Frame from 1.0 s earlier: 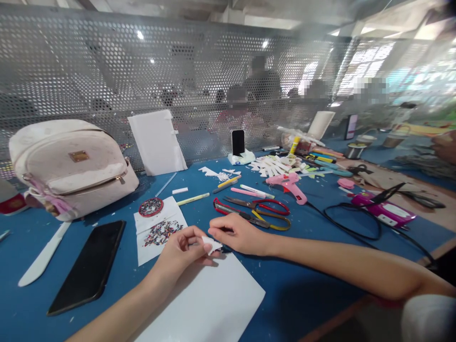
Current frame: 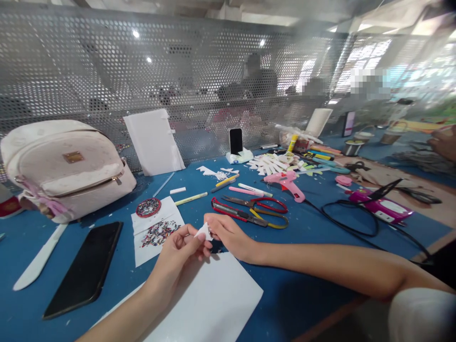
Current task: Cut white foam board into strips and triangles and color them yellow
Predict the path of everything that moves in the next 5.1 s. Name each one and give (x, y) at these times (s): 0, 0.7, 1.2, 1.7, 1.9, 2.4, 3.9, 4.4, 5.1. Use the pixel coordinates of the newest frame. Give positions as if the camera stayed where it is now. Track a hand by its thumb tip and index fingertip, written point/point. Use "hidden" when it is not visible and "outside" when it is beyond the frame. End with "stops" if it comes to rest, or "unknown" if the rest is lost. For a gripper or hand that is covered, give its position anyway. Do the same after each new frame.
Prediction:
small white foam triangle: (204, 232) (206, 229) (202, 228) (200, 228) (199, 227) (195, 228) stops
left hand: (209, 233)/(201, 243) (210, 232)/(206, 238) (205, 231)/(203, 237) (204, 232)/(200, 235) (204, 231)/(200, 234) (198, 232)/(194, 239) stops
right hand: (206, 215)/(215, 233) (209, 209)/(218, 229) (201, 225)/(218, 234) (205, 221)/(217, 237) (202, 224)/(215, 239) (209, 246)/(227, 247) (213, 254)/(216, 254) (211, 251)/(217, 252) (216, 241)/(221, 242)

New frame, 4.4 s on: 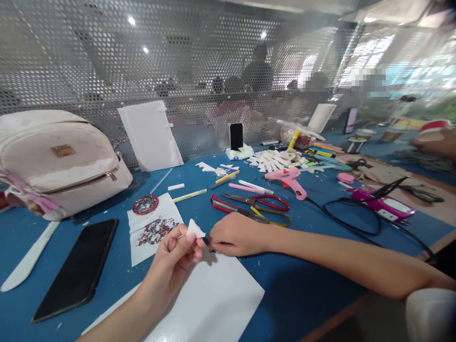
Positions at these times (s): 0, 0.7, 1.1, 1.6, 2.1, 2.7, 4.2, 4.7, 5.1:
small white foam triangle: (195, 229) (194, 231) (195, 232) (196, 229) (208, 239) (213, 232) (217, 232) stops
red utility knife: (234, 208) (234, 208) (234, 208) (231, 214) (232, 209) (240, 195) (255, 195) (260, 203) (265, 216)
left hand: (198, 232)/(193, 243) (197, 233)/(193, 242) (198, 234)/(191, 243) (199, 230)/(194, 243) (205, 234)/(207, 244) (209, 229)/(214, 231) (212, 250)/(219, 242) (217, 253)/(220, 244) (217, 252)/(222, 240)
right hand: (211, 251)/(217, 251) (215, 240)/(221, 241) (219, 170)/(222, 166) (214, 197)/(219, 194) (235, 216)/(232, 207) (230, 192)/(238, 207) (226, 222)/(228, 218) (225, 225)/(232, 220) (231, 233)/(236, 224)

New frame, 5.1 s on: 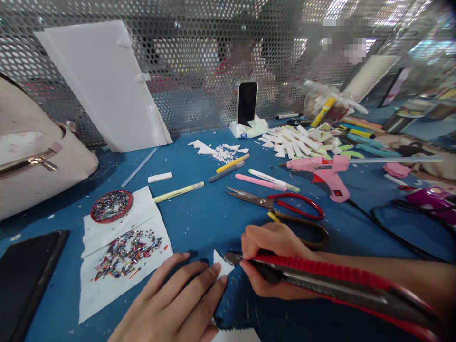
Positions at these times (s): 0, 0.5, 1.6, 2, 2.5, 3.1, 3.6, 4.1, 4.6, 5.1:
small white foam triangle: (222, 265) (223, 265) (223, 265) (223, 265) (223, 265) (223, 265) (223, 264) (222, 265) (222, 265) (225, 277)
red utility knife: (335, 284) (335, 304) (335, 307) (346, 296) (349, 301) (251, 291) outside outside (333, 338) (406, 315)
left hand: (220, 319)/(228, 281) (223, 317)/(231, 276) (210, 308)/(229, 281) (210, 307)/(228, 280) (210, 307)/(225, 283) (220, 311)/(230, 280) (213, 310)/(230, 280) (213, 310)/(230, 280) (214, 312)/(231, 280) (221, 278)/(227, 268)
right hand: (244, 273)/(254, 261) (246, 277)/(263, 268) (247, 266)/(257, 274) (250, 270)/(261, 268) (255, 279)/(267, 278) (251, 300)/(280, 322) (250, 299)/(285, 319) (251, 298)/(284, 318) (256, 284)/(281, 301) (258, 268)/(273, 265)

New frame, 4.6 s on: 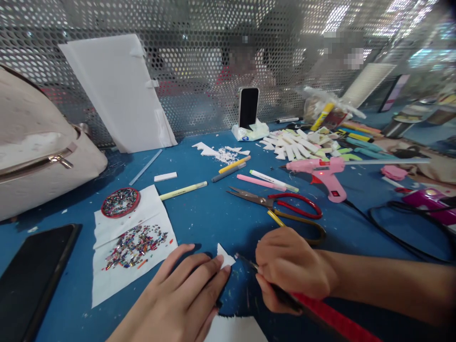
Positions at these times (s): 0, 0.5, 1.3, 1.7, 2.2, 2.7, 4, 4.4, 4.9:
small white foam triangle: (224, 256) (227, 266) hidden hidden (235, 278) (235, 278) (219, 247) (220, 248) (214, 253)
red utility knife: (324, 314) (352, 270) (336, 222) (335, 218) (335, 225) (336, 229) (316, 223) (319, 224) (317, 220)
left hand: (218, 297)/(233, 270) (224, 267)/(229, 258) (265, 244)/(266, 247) (264, 242)/(263, 246) (239, 146)/(235, 140) (227, 245)/(225, 234) (233, 265)/(222, 233) (229, 265)/(228, 236) (227, 268)/(228, 240)
right hand: (256, 274)/(279, 287) (258, 257)/(271, 253) (286, 194)/(284, 194) (287, 191)/(287, 193) (285, 199)/(279, 195) (280, 208)/(280, 208) (257, 208)/(259, 209) (256, 211)/(261, 213) (254, 215)/(260, 221)

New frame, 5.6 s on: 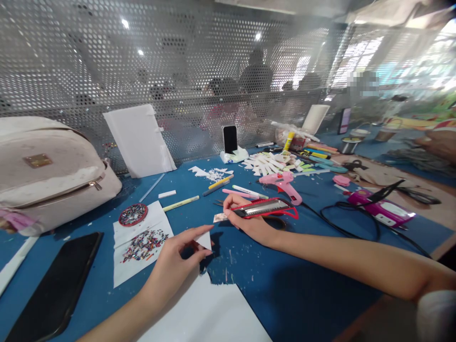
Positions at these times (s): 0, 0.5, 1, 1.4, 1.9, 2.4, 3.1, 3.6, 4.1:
small white foam triangle: (204, 240) (203, 247) (200, 247) (201, 243) (209, 251) (205, 245) (209, 251) (205, 247) (204, 238)
left hand: (208, 249)/(212, 229) (210, 248)/(208, 241) (210, 247)/(209, 244) (202, 247)/(218, 232) (203, 245)/(221, 228) (202, 236)/(206, 235) (207, 255)/(214, 246) (201, 238)/(204, 244) (195, 236)/(204, 235)

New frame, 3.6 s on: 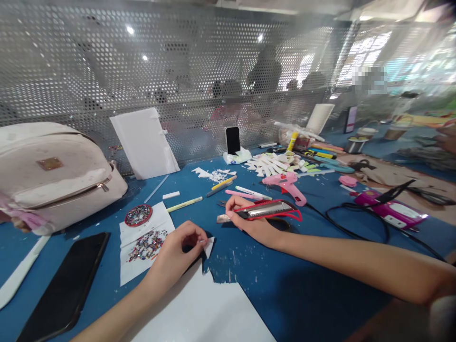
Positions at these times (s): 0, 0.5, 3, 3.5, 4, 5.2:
small white foam triangle: (209, 247) (207, 238) outside stops
red utility knife: (262, 210) (263, 210) (327, 321) (335, 300) (307, 261) (302, 259)
white foam board sheet with notched corner: (203, 310) (203, 310) (211, 323) (198, 324) (188, 323) (214, 298)
left hand: (204, 239)/(207, 244) (199, 236)/(208, 236) (123, 329)/(138, 290) (174, 291)/(188, 271) (165, 302)/(177, 282) (180, 282)/(187, 252)
right hand: (226, 211)/(231, 215) (226, 211)/(231, 216) (296, 334)/(280, 280) (282, 293)/(287, 249) (265, 241)/(280, 226) (247, 237)/(265, 234)

